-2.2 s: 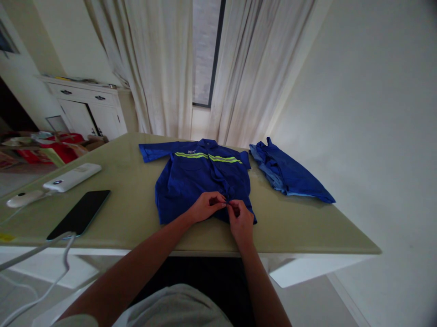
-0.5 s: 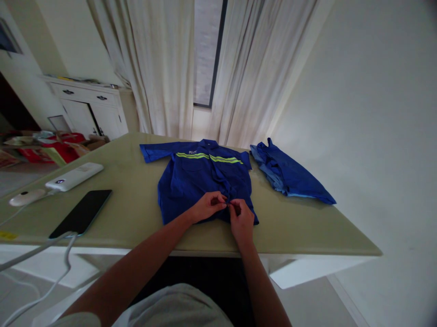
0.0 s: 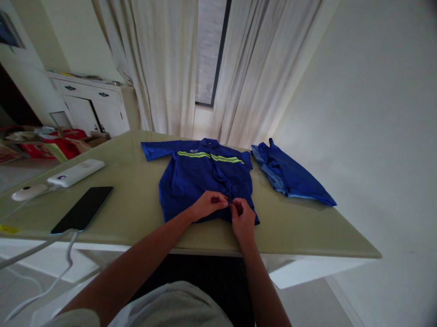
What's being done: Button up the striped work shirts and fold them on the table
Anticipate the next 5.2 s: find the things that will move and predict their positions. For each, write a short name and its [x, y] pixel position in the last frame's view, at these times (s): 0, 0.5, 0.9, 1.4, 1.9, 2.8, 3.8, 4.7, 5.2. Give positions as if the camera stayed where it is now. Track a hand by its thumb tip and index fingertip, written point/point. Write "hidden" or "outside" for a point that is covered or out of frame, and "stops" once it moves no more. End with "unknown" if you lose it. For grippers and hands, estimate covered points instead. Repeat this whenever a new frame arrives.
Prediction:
left hand: [229, 205]/[226, 206] [227, 209]/[225, 201] [226, 206]/[225, 203] [223, 206]/[229, 202] [223, 207]/[228, 204] [217, 207]/[217, 193] [214, 191]/[218, 190] [218, 189]/[219, 189] [215, 187]/[219, 187]
right hand: [232, 204]/[231, 204] [230, 206]/[228, 205] [232, 205]/[228, 204] [229, 205]/[227, 205] [228, 205]/[228, 206] [226, 193]/[228, 196] [225, 190]/[222, 188] [221, 188]/[219, 188] [220, 191]/[223, 192]

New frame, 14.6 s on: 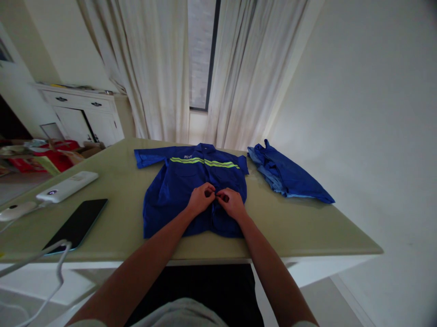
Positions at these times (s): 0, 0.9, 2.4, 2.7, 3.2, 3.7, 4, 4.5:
blue work shirt with yellow reflective stripes: [198, 184] [197, 184] [198, 183] [194, 194] stops
left hand: [213, 193]/[215, 191] [215, 192]/[216, 191] [210, 194]/[214, 189] [208, 212]/[213, 201] [210, 192]/[208, 191] [205, 190]/[206, 193] [207, 189]/[208, 190] [206, 191]/[209, 190]
right hand: [217, 197]/[216, 195] [217, 196]/[216, 196] [218, 191]/[217, 193] [210, 196]/[212, 193] [214, 189]/[215, 191] [208, 191]/[210, 193] [211, 188]/[212, 189] [210, 188]/[209, 190]

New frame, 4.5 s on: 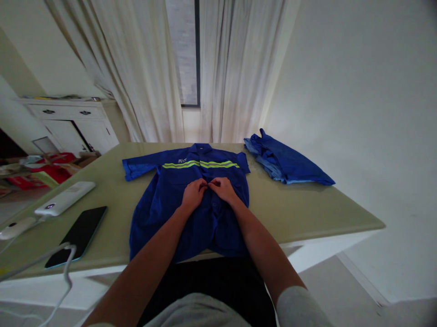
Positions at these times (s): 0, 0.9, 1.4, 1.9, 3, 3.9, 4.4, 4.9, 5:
blue work shirt with yellow reflective stripes: [193, 193] [193, 193] [193, 193] [193, 193] [193, 194] [192, 209] [193, 210] [192, 207] [190, 207]
left hand: [205, 187]/[208, 186] [205, 185]/[208, 184] [205, 184]/[207, 185] [204, 184]/[203, 180] [207, 188]/[207, 182] [206, 203]/[205, 196] [209, 192]/[211, 192] [204, 182]/[206, 178] [200, 181]/[203, 178]
right hand: [209, 184]/[208, 186] [209, 188]/[208, 187] [209, 187]/[209, 188] [206, 187]/[206, 187] [208, 183]/[209, 186] [207, 188]/[210, 187] [215, 177]/[215, 185] [211, 183]/[208, 179] [210, 182]/[207, 177]

